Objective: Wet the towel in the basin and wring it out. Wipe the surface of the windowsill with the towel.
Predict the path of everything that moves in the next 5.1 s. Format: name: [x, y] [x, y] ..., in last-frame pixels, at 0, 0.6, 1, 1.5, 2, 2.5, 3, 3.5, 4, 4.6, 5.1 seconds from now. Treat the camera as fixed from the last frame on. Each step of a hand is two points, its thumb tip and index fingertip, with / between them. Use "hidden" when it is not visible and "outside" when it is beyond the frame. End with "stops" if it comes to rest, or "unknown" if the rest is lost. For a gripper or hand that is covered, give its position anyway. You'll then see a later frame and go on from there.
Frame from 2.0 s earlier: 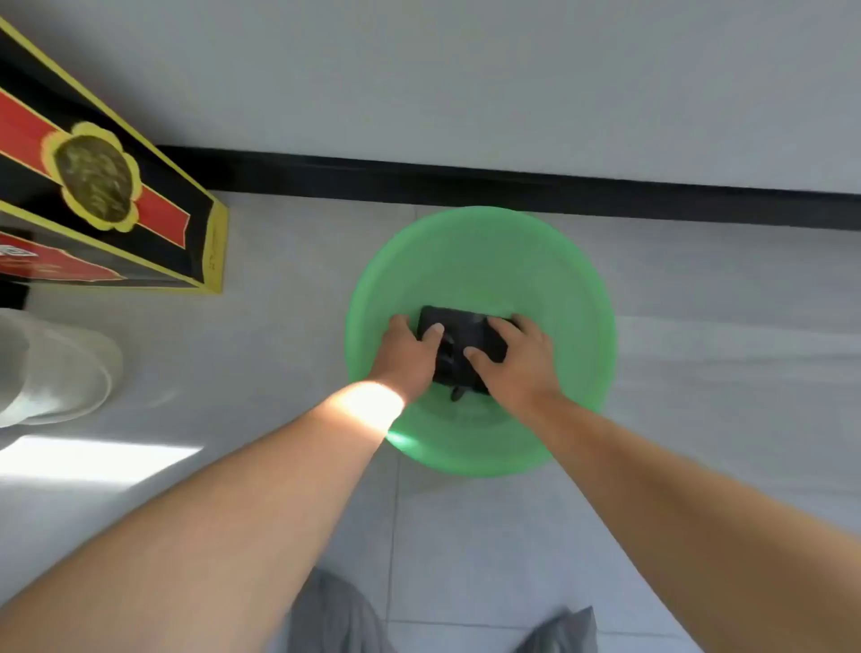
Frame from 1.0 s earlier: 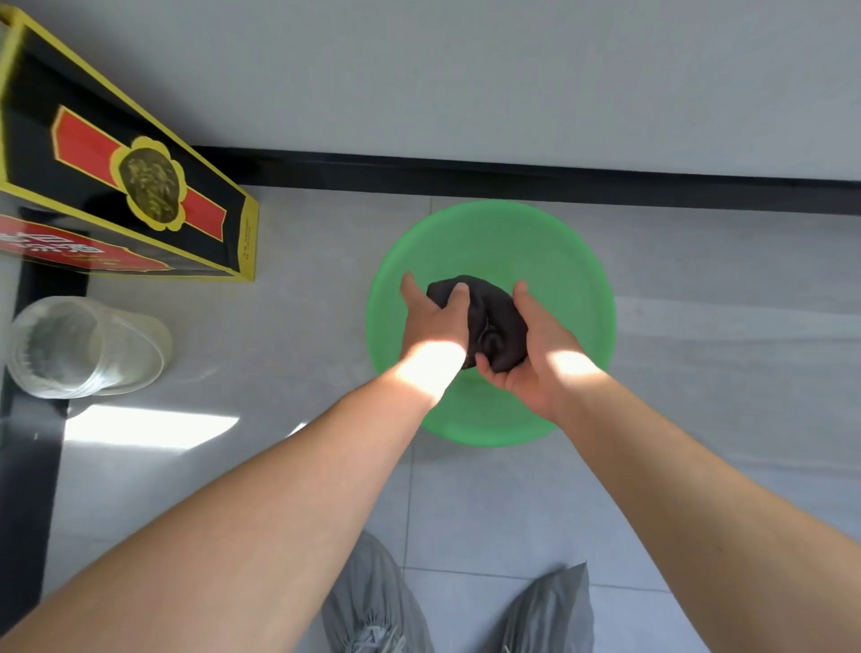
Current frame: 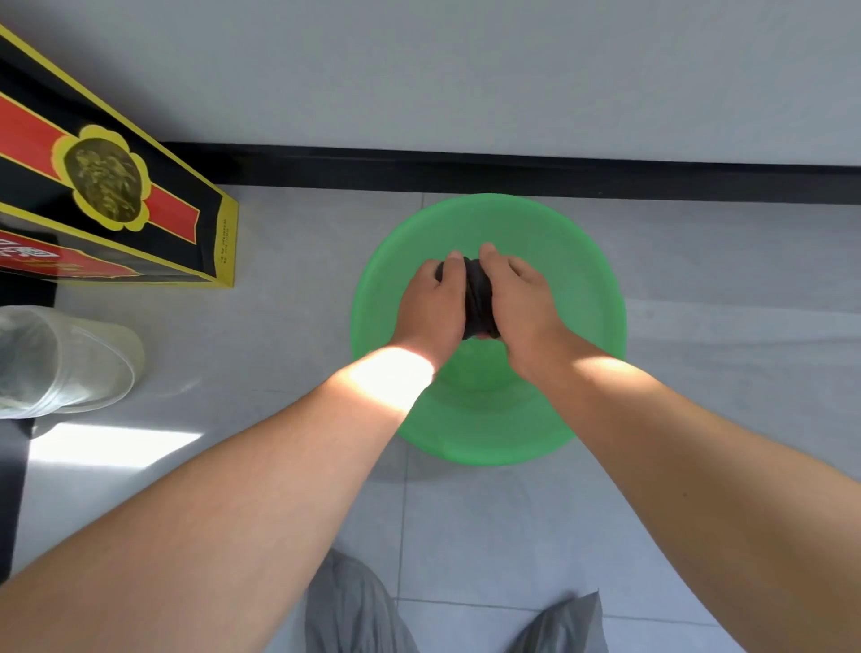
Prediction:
dark gray towel: [478, 296] [493, 289] [491, 292] [483, 285] [486, 295] [493, 291] [497, 282] [571, 276] hidden hidden hidden
left hand: [457, 252]/[468, 279] [488, 242]/[473, 281] [478, 240]/[476, 292] [457, 245]/[460, 252] [471, 232]/[476, 284] [466, 257]/[477, 289] [484, 251]/[455, 259] [594, 213]/[504, 220] unknown
right hand: [481, 255]/[480, 275] [498, 232]/[482, 261] [490, 262]/[490, 280] [491, 255]/[497, 251] [483, 237]/[467, 273] [501, 275]/[512, 285] [510, 253]/[530, 214] [620, 183]/[600, 228] unknown

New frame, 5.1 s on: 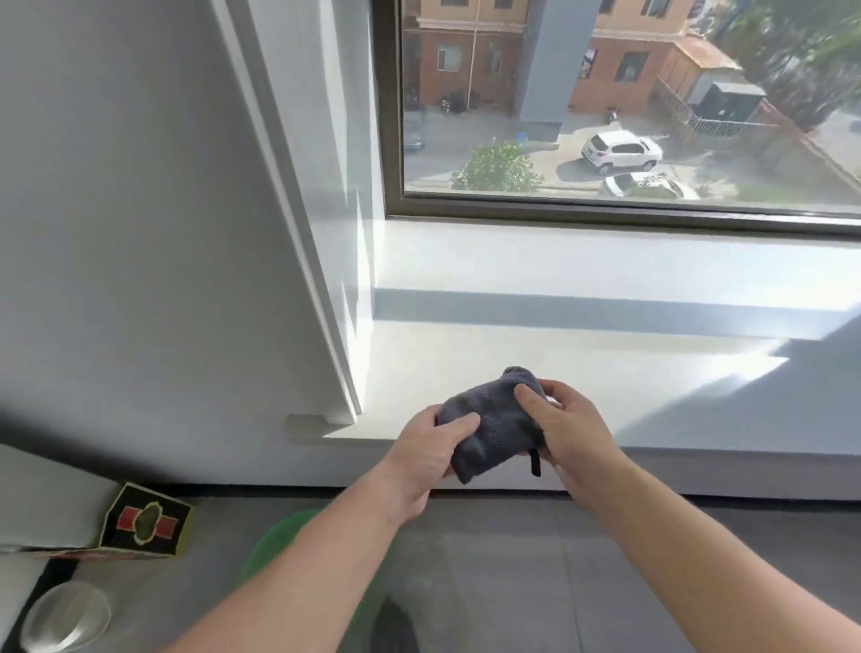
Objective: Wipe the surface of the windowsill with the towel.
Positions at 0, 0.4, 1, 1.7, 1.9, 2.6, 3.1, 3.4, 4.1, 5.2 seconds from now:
dark gray towel: [492, 424] [459, 325] [422, 242] [400, 236] [411, 230] [431, 232] [427, 237] [451, 243] [413, 262] [426, 284]
left hand: [478, 414]/[481, 419] [445, 319]/[440, 321] [415, 247]/[412, 247] [431, 284]/[414, 279] [434, 289]/[413, 281] [434, 304]/[418, 294] [437, 307]/[417, 293] [435, 305]/[411, 294] [430, 331]/[410, 315] [424, 355]/[408, 336]
right hand: [516, 388]/[516, 384] [479, 315]/[469, 300] [430, 229]/[428, 219] [389, 243]/[388, 223] [396, 236]/[396, 217] [410, 243]/[415, 222] [412, 249]/[412, 229] [441, 256]/[436, 236] [399, 278]/[396, 254] [418, 300]/[407, 279]

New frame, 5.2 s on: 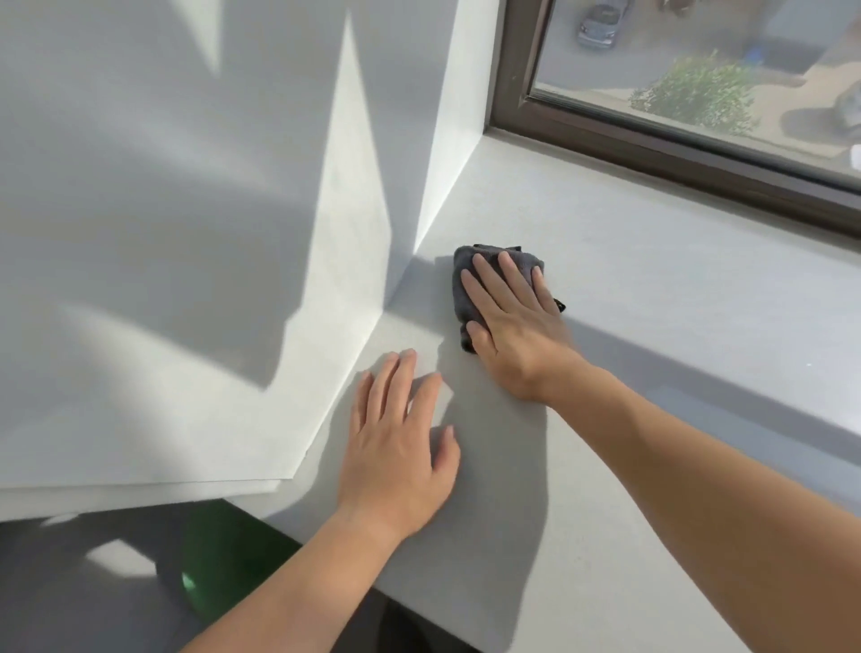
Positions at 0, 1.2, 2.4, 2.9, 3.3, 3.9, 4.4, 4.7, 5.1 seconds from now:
dark gray towel: [502, 294] [590, 362] [488, 381] [580, 416] [453, 354] [431, 344] [432, 355] [364, 506] [394, 562]
left hand: [441, 430]/[430, 380] [433, 456]/[418, 424] [442, 517]/[406, 450] [450, 507]/[414, 447] [452, 514]/[415, 455] [522, 546]/[472, 501] [545, 610]/[495, 567] [562, 630]/[508, 587] [585, 647]/[529, 603]
right hand: [475, 319]/[472, 270] [555, 390]/[564, 331] [459, 417]/[455, 356] [558, 468]/[538, 403] [452, 394]/[415, 348] [415, 393]/[382, 353] [425, 393]/[390, 358] [386, 529]/[326, 521] [425, 603]/[361, 585]

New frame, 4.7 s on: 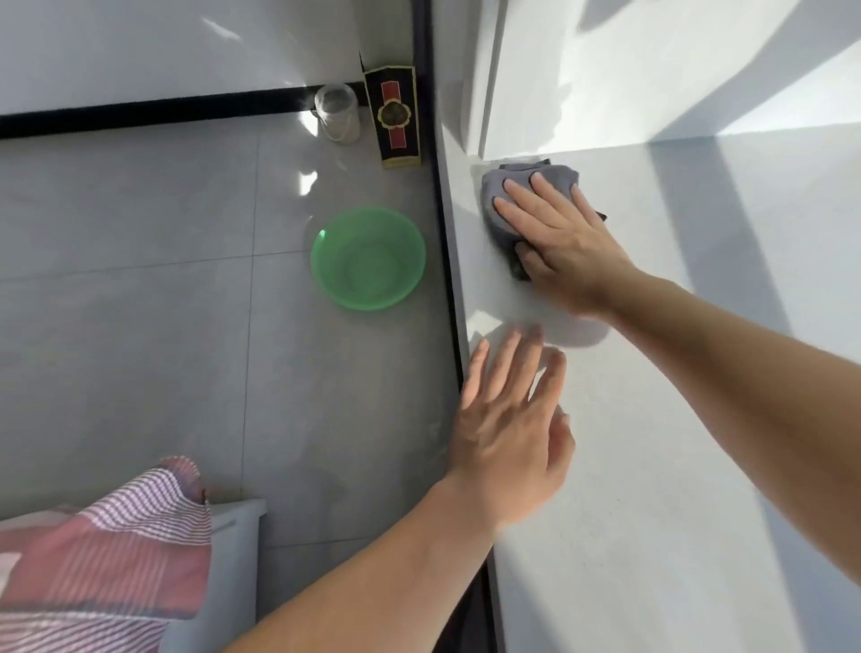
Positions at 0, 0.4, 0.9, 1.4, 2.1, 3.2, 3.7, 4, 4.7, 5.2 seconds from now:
dark gray towel: [531, 213] [515, 252] [524, 273] [526, 302] [751, 445] outside outside outside outside outside
left hand: [555, 413]/[551, 357] [556, 438]/[553, 379] [576, 486]/[561, 410] [592, 510]/[574, 424] [635, 440]/[630, 384] outside [839, 327]/[858, 290] [821, 296]/[834, 268] [794, 253]/[812, 230] [778, 246]/[803, 222]
right hand: [524, 242]/[502, 195] [503, 293]/[479, 245] [509, 311]/[484, 261] [520, 346]/[487, 290] [708, 495]/[696, 415] outside outside outside outside outside

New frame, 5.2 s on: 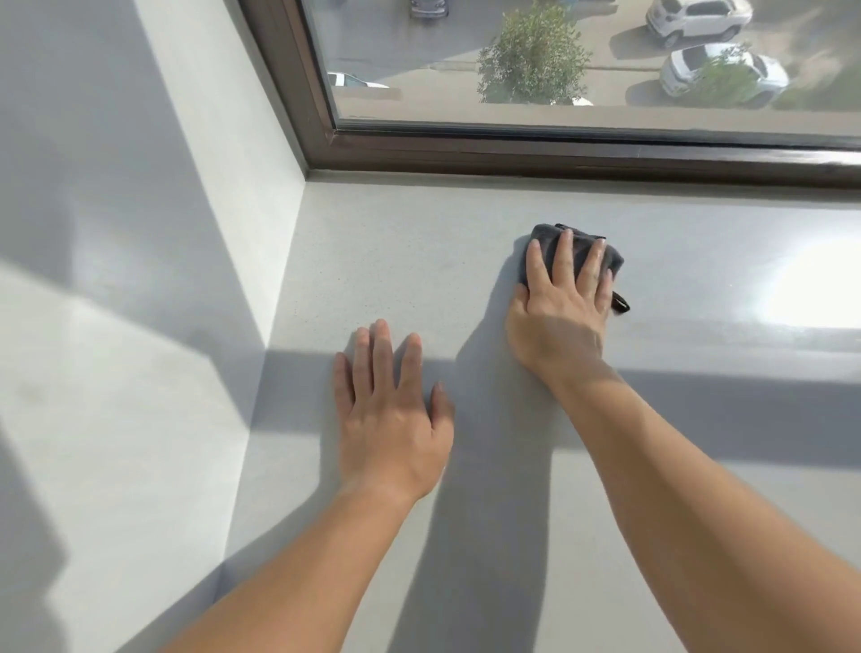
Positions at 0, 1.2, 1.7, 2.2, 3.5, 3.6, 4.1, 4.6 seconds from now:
dark gray towel: [570, 269] [490, 346] [503, 372] [514, 423] [477, 577] [454, 589] [460, 652] outside
left hand: [431, 387]/[405, 342] [430, 467]/[410, 410] [411, 478]/[394, 417] [408, 510]/[384, 439] outside/[353, 576] outside/[353, 578] outside/[353, 598] outside/[343, 598]
right hand: [523, 284]/[536, 240] [474, 388]/[462, 337] [496, 415]/[483, 361] [506, 478]/[488, 415] outside/[445, 568] outside/[427, 585] outside/[439, 652] outside

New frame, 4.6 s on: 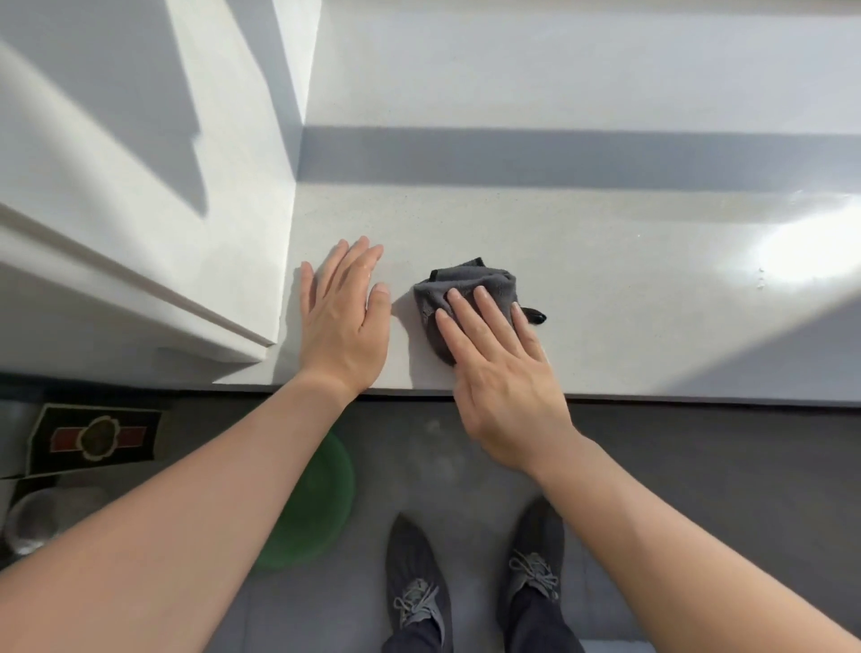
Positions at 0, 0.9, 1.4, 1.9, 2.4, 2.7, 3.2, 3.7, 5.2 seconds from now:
dark gray towel: [467, 311] [583, 149] [567, 7] outside [530, 6] outside [584, 48] [582, 94] [677, 271]
left hand: [373, 284]/[377, 246] [498, 178]/[482, 147] [534, 151]/[505, 112] [529, 152]/[500, 118] [518, 135]/[490, 102] [518, 124]/[488, 89] [523, 118]/[496, 88] [522, 117]/[503, 97] [543, 211]/[530, 202]
right hand: [468, 367]/[452, 311] [554, 185]/[555, 139] [538, 26]/outside [527, 21]/outside [512, 39]/[497, 1] [589, 30]/outside [565, 84]/[555, 42] [578, 138]/[564, 98] [656, 322]/[651, 270]

